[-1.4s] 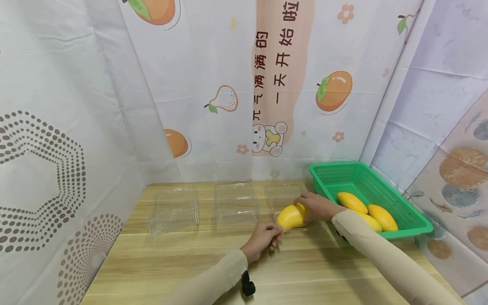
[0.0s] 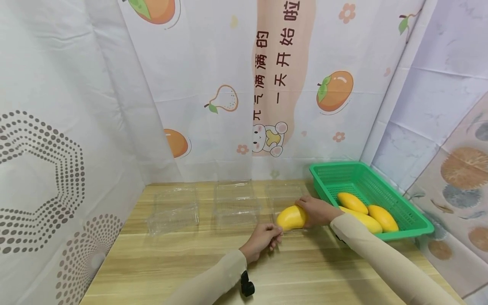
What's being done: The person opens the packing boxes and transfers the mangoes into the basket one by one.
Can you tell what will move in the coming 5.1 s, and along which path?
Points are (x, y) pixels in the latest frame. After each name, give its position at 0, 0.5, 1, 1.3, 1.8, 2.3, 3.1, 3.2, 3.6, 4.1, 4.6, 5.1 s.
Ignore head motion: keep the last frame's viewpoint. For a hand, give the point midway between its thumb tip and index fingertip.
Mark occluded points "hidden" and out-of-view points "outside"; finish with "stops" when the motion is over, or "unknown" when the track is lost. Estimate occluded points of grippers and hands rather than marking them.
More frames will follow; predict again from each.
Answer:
yellow mango: (292, 217) (293, 216) (293, 212) (291, 207) (292, 201) (295, 196) (305, 188) (306, 187) (313, 185) (321, 183) (329, 181) (338, 179)
right hand: (298, 219) (299, 218) (300, 214) (299, 210) (300, 205) (302, 199) (312, 193) (313, 192) (321, 190) (329, 188) (337, 187) (345, 187)

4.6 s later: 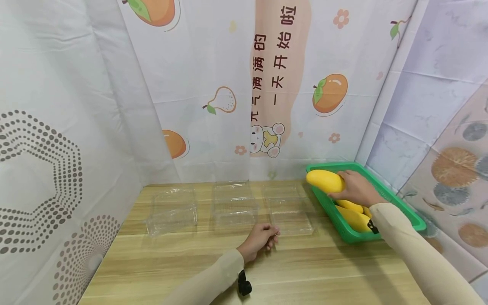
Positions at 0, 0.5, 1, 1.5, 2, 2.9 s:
yellow mango: (326, 180) (334, 179) (341, 180) (350, 181) (358, 183) (366, 189)
right hand: (333, 186) (341, 187) (348, 191) (357, 195) (366, 196) (376, 204)

